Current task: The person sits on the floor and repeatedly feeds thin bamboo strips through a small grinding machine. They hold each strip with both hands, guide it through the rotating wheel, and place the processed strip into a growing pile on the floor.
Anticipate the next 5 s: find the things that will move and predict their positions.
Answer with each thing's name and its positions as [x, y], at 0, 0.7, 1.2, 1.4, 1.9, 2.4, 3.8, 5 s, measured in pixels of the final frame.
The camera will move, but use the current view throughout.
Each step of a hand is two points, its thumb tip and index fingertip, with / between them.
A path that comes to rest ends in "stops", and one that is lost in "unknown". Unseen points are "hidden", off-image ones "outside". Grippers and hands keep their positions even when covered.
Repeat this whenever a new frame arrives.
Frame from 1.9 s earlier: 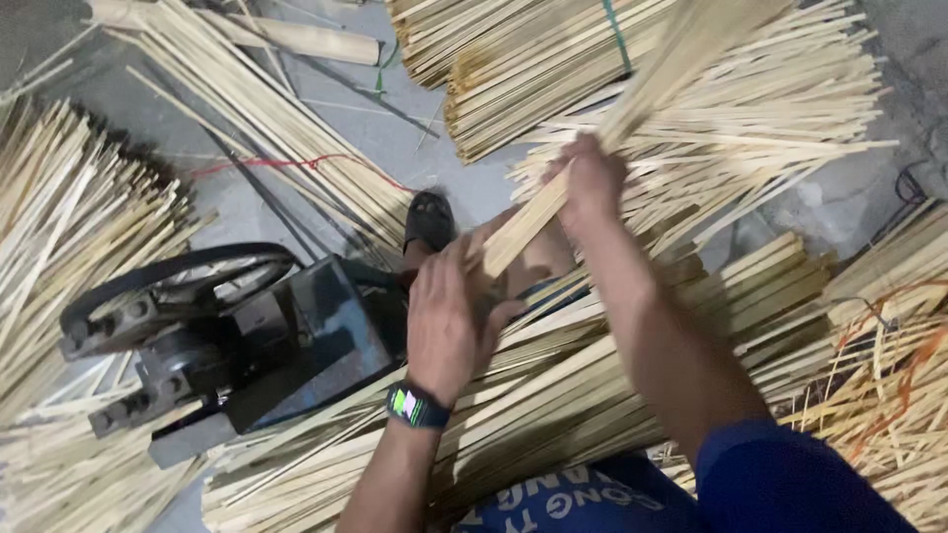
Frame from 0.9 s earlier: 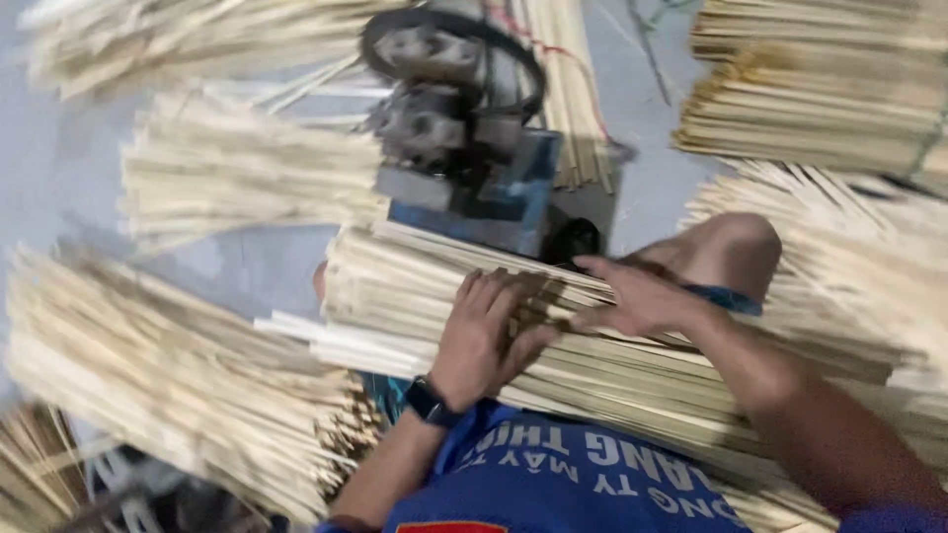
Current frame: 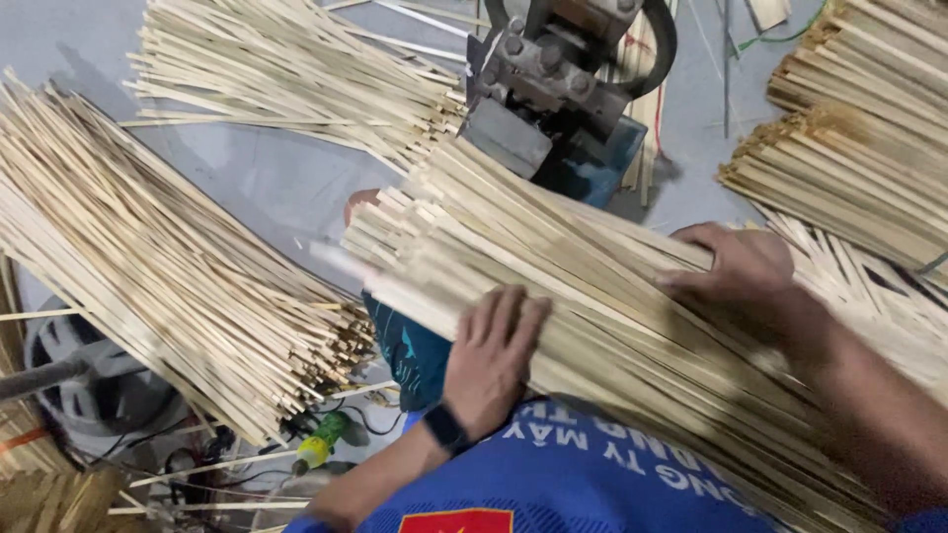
large bundle of bamboo strips: [622, 318] [645, 321] [653, 331] stops
thin bamboo strip: hidden [681, 238] [701, 207] [635, 155] outside outside hidden hidden
thin bamboo strip: hidden hidden hidden hidden hidden [707, 210] [644, 68] hidden
left hand: [522, 350]/[552, 298] [485, 194]/[464, 160] [427, 124]/[401, 94] [406, 27]/[381, 30] outside outside/[359, 27] [560, 79]/[602, 9] [386, 24]/[389, 51]
right hand: [656, 287]/[679, 250] [763, 267]/[763, 265] [715, 222]/[712, 217] [685, 222]/[683, 216] [697, 261]/[703, 257] [716, 223]/[718, 221] [647, 250]/[655, 246] [808, 280]/[810, 280]

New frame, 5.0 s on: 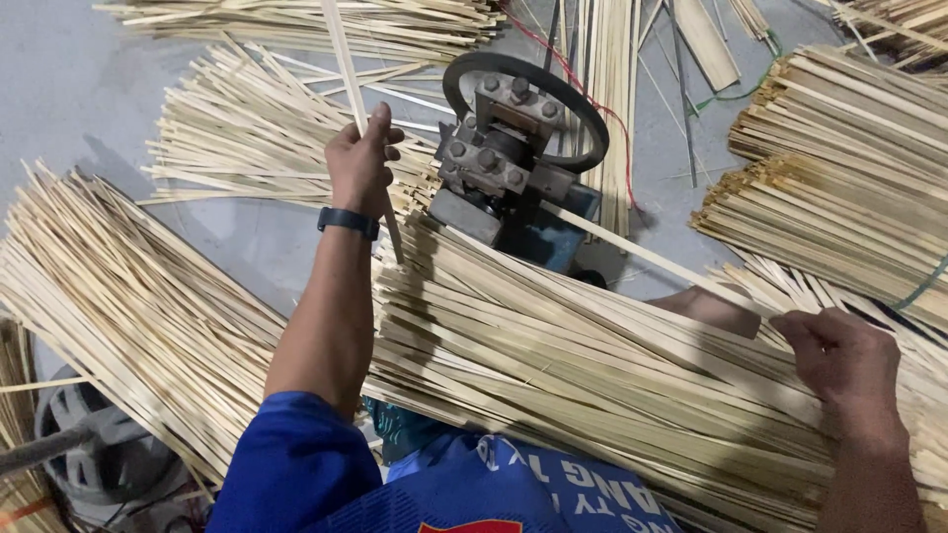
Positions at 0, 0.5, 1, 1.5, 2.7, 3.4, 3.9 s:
handful of bamboo strips: [355, 96] [373, 64] [365, 57] [320, 66] [369, 72] [331, 62] [313, 59]
thin bamboo strip: [726, 292] [607, 215] [280, 36] hidden hidden hidden hidden
thin bamboo strip: hidden hidden hidden [663, 315] [566, 205] [237, 38] hidden
thin bamboo strip: hidden hidden hidden hidden hidden [678, 346] [742, 311]
left hand: [385, 106]/[388, 127] [389, 84]/[408, 97] [389, 82]/[402, 89] [326, 86]/[355, 97] [385, 75]/[403, 89] [355, 76]/[369, 86] [330, 60]/[360, 78]
right hand: [784, 323]/[787, 322] [638, 293]/[635, 288] [672, 322]/[671, 304] [683, 326]/[682, 325] [632, 308]/[645, 288] [711, 378]/[711, 367] [795, 356]/[791, 356]

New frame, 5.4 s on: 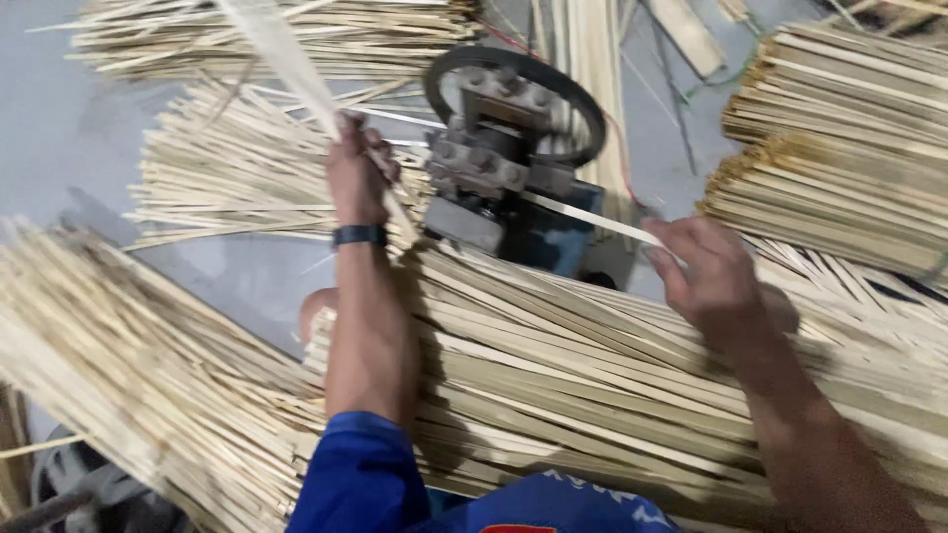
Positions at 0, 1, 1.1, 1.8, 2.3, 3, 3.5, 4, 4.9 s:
handful of bamboo strips: [311, 92] [331, 131] [323, 134] [352, 134] [324, 127] [336, 117] [319, 127] [264, 147] [346, 122]
thin bamboo strip: [630, 231] [297, 125] hidden hidden hidden hidden hidden hidden hidden
thin bamboo strip: hidden [725, 267] [718, 259] [414, 159] [285, 126] hidden hidden hidden hidden
thin bamboo strip: hidden hidden hidden hidden [763, 272] [577, 197] [289, 99] hidden hidden
thin bamboo strip: hidden hidden hidden hidden hidden hidden [678, 288] [721, 247] [394, 124]
left hand: [335, 114]/[362, 120] [340, 119]/[364, 117] [337, 120]/[357, 131] [366, 116]/[378, 121] [335, 114]/[352, 119] [346, 100]/[365, 117] [320, 100]/[343, 111] [260, 118]/[285, 121] [355, 103]/[379, 112]
right hand: [648, 258]/[644, 226] [858, 311]/[874, 322] [851, 314]/[853, 329] [642, 404]/[643, 371] [892, 332]/[884, 343] [647, 297]/[649, 289] [730, 300]/[726, 288] [755, 257]/[751, 258] [693, 324]/[671, 301]

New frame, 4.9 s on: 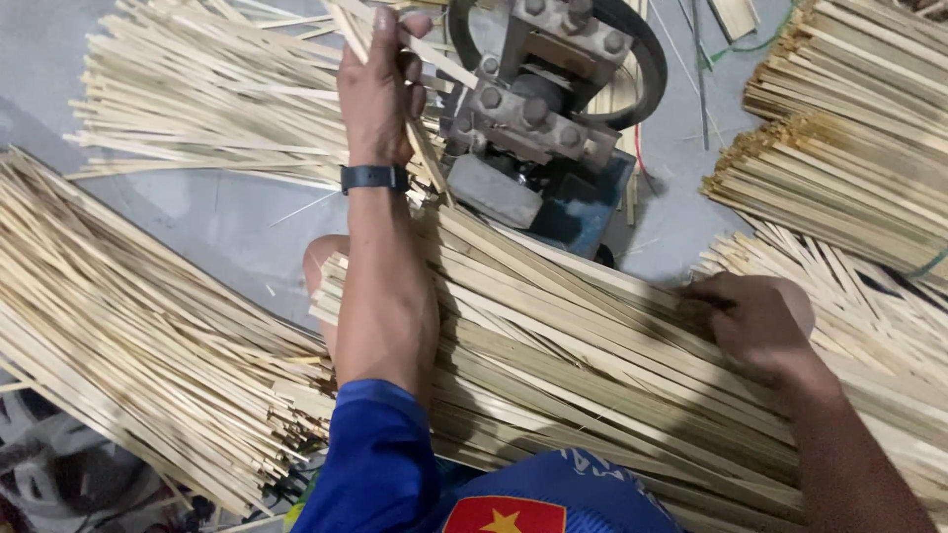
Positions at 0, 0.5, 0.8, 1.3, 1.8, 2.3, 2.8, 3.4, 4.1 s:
handful of bamboo strips: [363, 37] [361, 37] [260, 55] [359, 46] [357, 43] [283, 56] [347, 53] [347, 46] [334, 51]
thin bamboo strip: [422, 49] [338, 12] hidden hidden hidden hidden hidden hidden hidden
thin bamboo strip: hidden [711, 290] [787, 252] [651, 196] [417, 77] hidden hidden hidden hidden
thin bamboo strip: hidden hidden hidden hidden hidden [790, 236] [615, 188] [406, 59] hidden
thin bamboo strip: hidden hidden hidden hidden hidden hidden hidden [793, 289] [621, 184]
left hand: [379, 12]/[403, 30] [387, 19]/[401, 34] [289, 31]/[325, 44] [406, 34]/[400, 40] [384, 27]/[396, 30] [298, 24]/[322, 49] [374, 23]/[382, 30] [366, 18]/[377, 30] [361, 26]/[365, 40]
right hand: [707, 313]/[687, 288] [782, 320]/[780, 303] [840, 304]/[849, 294] [710, 272]/[715, 258] [726, 302]/[717, 296] [920, 332]/[919, 344] [719, 293]/[727, 289] [870, 325]/[866, 336] [709, 287]/[705, 291]

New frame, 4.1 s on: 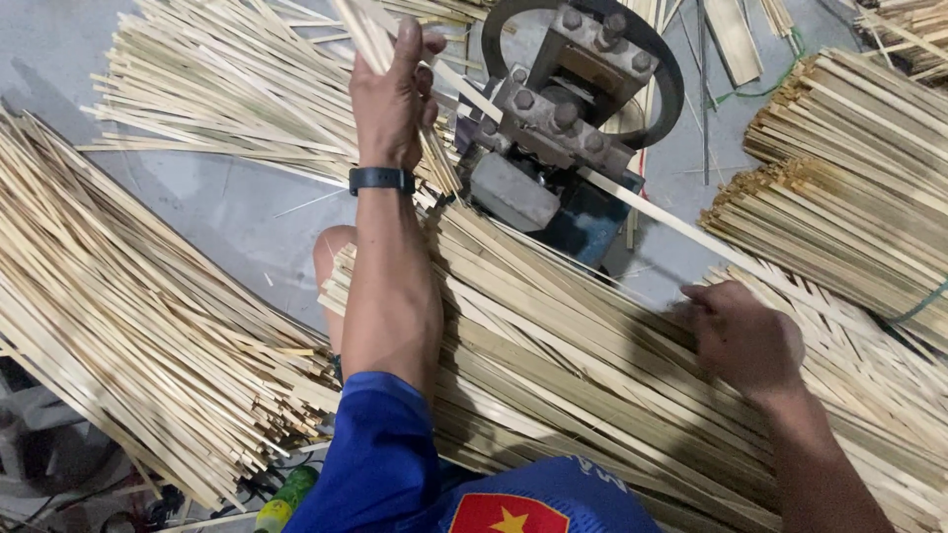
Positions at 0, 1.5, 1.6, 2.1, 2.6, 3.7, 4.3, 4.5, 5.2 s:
handful of bamboo strips: [375, 47] [396, 43] [390, 37] [336, 34] [363, 40] [366, 21] [348, 29] [365, 28] [316, 37]
thin bamboo strip: hidden [466, 72] [399, 21] hidden hidden hidden hidden hidden hidden
thin bamboo strip: hidden hidden hidden [786, 297] [749, 271] outside hidden hidden hidden
thin bamboo strip: hidden hidden hidden hidden hidden [751, 281] [617, 183] [446, 72] hidden
left hand: [405, 27]/[403, 41] [427, 16]/[420, 20] [426, 19]/[416, 21] [357, 15]/[371, 36] [412, 27]/[397, 35] [386, 11]/[398, 29] [385, 10]/[383, 19] [401, 4]/[399, 22] [344, 19]/[361, 50]
right hand: [701, 305]/[697, 309] [686, 326]/[681, 315] [688, 333]/[677, 317] [825, 323]/[829, 310] [785, 295]/[785, 285] [802, 306]/[799, 316] [645, 328]/[651, 318] [653, 328]/[652, 323] [818, 311]/[813, 327]

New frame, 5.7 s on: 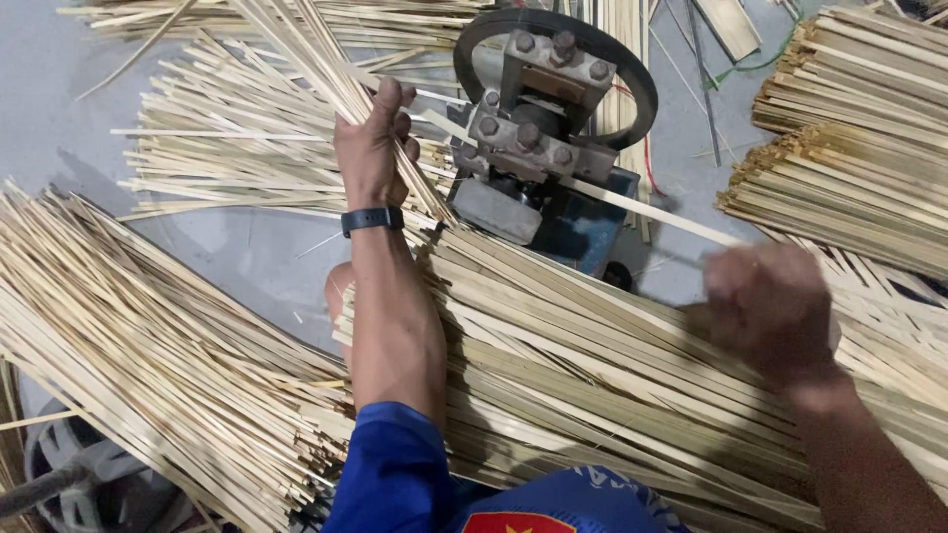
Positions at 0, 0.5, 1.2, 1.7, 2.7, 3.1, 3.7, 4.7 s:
handful of bamboo strips: [345, 96] [359, 90] [332, 91] [352, 92] [337, 89] [320, 86] [348, 79] outside
thin bamboo strip: [607, 197] [344, 65] hidden hidden hidden hidden hidden hidden
thin bamboo strip: hidden [677, 297] [622, 198] [355, 70] hidden hidden hidden hidden
thin bamboo strip: hidden hidden hidden [727, 292] [418, 106] hidden hidden hidden
thin bamboo strip: hidden hidden hidden hidden [677, 299] [738, 256] [430, 119] hidden
left hand: [387, 81]/[379, 84] [392, 67]/[391, 71] [368, 71]/[360, 75] [382, 64]/[381, 70] [373, 63]/[383, 74] [347, 69]/[360, 80] [388, 59]/[382, 64] [792, 198]/[754, 209]
right hand: [708, 285]/[719, 273] [719, 310]/[716, 306] [713, 254]/[721, 241] [802, 312]/[798, 299] [710, 307]/[708, 298] [804, 283]/[795, 287] [659, 289]/[662, 275] outside

